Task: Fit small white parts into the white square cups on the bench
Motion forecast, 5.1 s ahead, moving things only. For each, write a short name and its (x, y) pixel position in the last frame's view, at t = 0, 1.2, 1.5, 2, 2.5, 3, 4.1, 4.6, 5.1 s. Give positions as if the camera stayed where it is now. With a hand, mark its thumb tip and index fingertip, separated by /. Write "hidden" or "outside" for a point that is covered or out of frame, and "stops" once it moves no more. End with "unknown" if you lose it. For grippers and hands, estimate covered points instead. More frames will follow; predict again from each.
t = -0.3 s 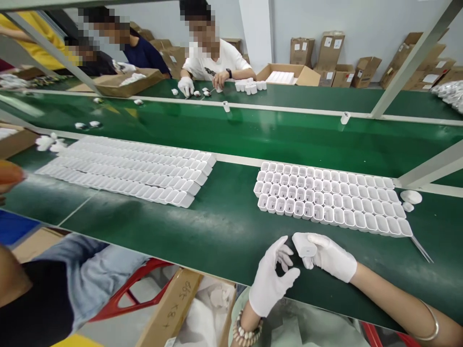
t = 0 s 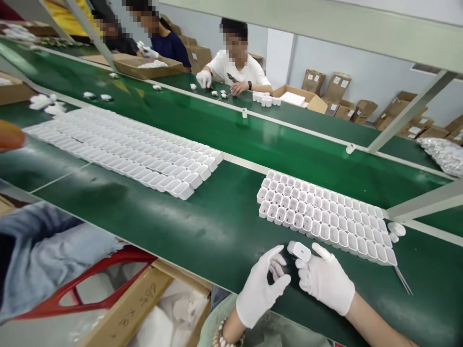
white square cup: (300, 251) (318, 173) (324, 178) (352, 192) stops
left hand: (287, 274)/(282, 248) (283, 275)/(288, 259) (282, 273)/(287, 259) (255, 249)/(254, 244) (260, 254)/(258, 245) (321, 297)/(312, 264) (325, 297)/(318, 267) (304, 277)/(303, 257) (259, 244)/(277, 238)
right hand: (309, 244)/(297, 256) (314, 176)/(314, 168) (321, 175)/(324, 168) (313, 280)/(304, 270) (314, 267)/(304, 259) (323, 257)/(312, 258) (339, 245)/(328, 253) (340, 246)/(328, 254) (326, 248)/(318, 260)

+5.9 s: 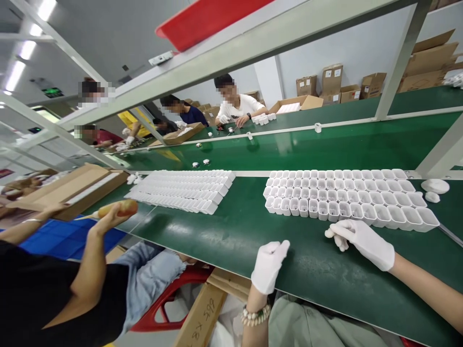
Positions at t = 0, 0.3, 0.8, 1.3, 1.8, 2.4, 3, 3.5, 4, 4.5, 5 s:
white square cup: (270, 205) (270, 205) (270, 205) (270, 205) (270, 205) (270, 205) (264, 197) (179, 130) (133, 153) (135, 158) (164, 155)
small white-topped circuit board: (206, 161) (206, 161) (206, 161) (206, 161) (206, 161) (206, 161) (206, 161) (229, 159) (240, 159) (246, 158) (244, 148)
left hand: (279, 239)/(278, 254) (281, 243)/(284, 242) (283, 238)/(285, 246) (276, 233)/(272, 239) (278, 215)/(271, 210) (277, 213)/(270, 213) (269, 200)/(267, 199) (190, 122)/(189, 129) (155, 153)/(123, 133) (162, 159)/(129, 137) (187, 160)/(165, 129)
right hand: (328, 226)/(329, 241) (328, 225)/(329, 242) (326, 229)/(327, 246) (324, 236)/(317, 225) (325, 233)/(318, 221) (325, 231)/(318, 220) (324, 233)/(318, 230) unknown

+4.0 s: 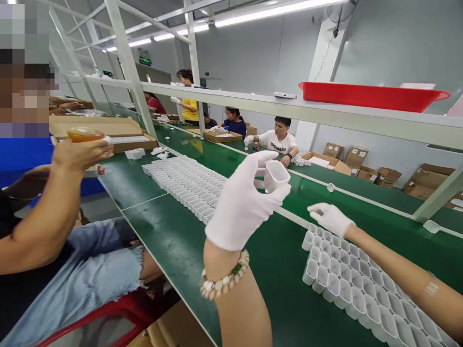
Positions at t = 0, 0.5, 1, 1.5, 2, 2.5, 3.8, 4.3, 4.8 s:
white square cup: (276, 177) (266, 175) (306, 191) (455, 265) outside outside outside outside outside
small white-topped circuit board: (295, 200) (288, 197) (306, 193) hidden hidden hidden outside hidden hidden
left hand: (282, 182)/(269, 151) (278, 188)/(266, 155) (304, 203)/(310, 168) (387, 253)/(455, 237) (417, 268)/outside (418, 269)/outside (413, 273)/outside (428, 280)/outside (412, 271)/outside
right hand: (309, 216)/(307, 213) (286, 200)/(286, 197) (298, 197)/(298, 195) (447, 290)/(454, 257) outside (454, 297)/(451, 277) (444, 298)/outside outside outside

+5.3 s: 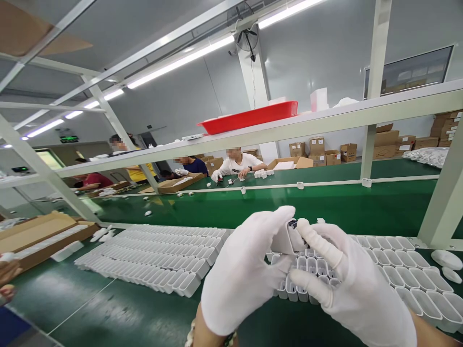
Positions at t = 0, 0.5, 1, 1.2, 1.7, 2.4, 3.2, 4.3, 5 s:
white square cup: (287, 238) (296, 229) (290, 252) (283, 257) (270, 287) (305, 273) (282, 279) (282, 292) (283, 304)
small white-topped circuit board: (295, 234) (297, 231) (298, 250) (293, 253) (275, 269) (317, 272) (325, 291) (315, 297) (311, 292)
small white-topped circuit board: hidden hidden hidden (333, 217) (308, 337) (313, 341) stops
left hand: (281, 245)/(293, 211) (293, 244)/(286, 205) (285, 257)/(296, 216) (282, 260)/(293, 221) (280, 278)/(283, 240) (299, 281)/(314, 236) (277, 281)/(290, 235) (283, 285)/(300, 250) (286, 287)/(312, 257)
right hand: (299, 265)/(300, 224) (317, 230)/(308, 193) (325, 220)/(327, 216) (321, 216)/(322, 213) outside (322, 282)/(308, 246) (344, 299)/(332, 269) (337, 308)/(317, 283) (337, 304)/(317, 276)

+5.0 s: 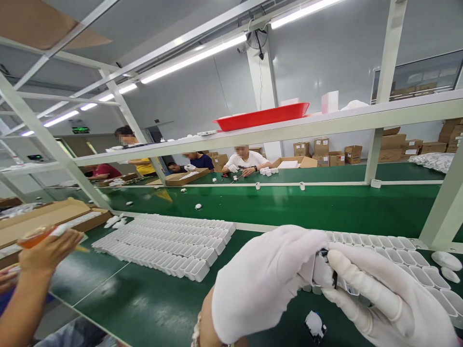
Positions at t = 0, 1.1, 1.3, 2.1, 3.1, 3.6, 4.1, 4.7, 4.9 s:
white square cup: (307, 268) (383, 233) (404, 233) (346, 244) (335, 216) (335, 225) stops
small white-topped circuit board: (323, 269) (337, 237) (346, 234) hidden hidden hidden hidden hidden hidden
small white-topped circuit board: (315, 326) (315, 326) (315, 326) (315, 326) (315, 326) (315, 327) (308, 337) (337, 260) (337, 261)
white square cup: hidden hidden hidden hidden (277, 246) hidden hidden (303, 252) (308, 255)
left hand: (300, 267)/(326, 240) (313, 246)/(329, 214) (333, 246)/(339, 210) (348, 258)/(332, 237) unknown
right hand: (344, 282)/(331, 253) (332, 255)/(336, 216) (345, 247)/(356, 212) unknown

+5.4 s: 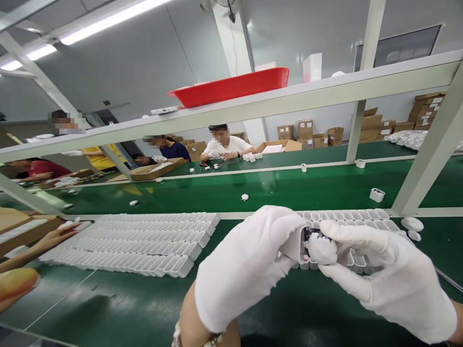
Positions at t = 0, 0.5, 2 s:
white square cup: (294, 243) (297, 242) (312, 236)
left hand: (290, 242)/(309, 227) (288, 242)/(307, 229) (311, 229)/(330, 203)
right hand: (322, 256)/(318, 244) (324, 258)/(312, 250) (334, 237)/(324, 217)

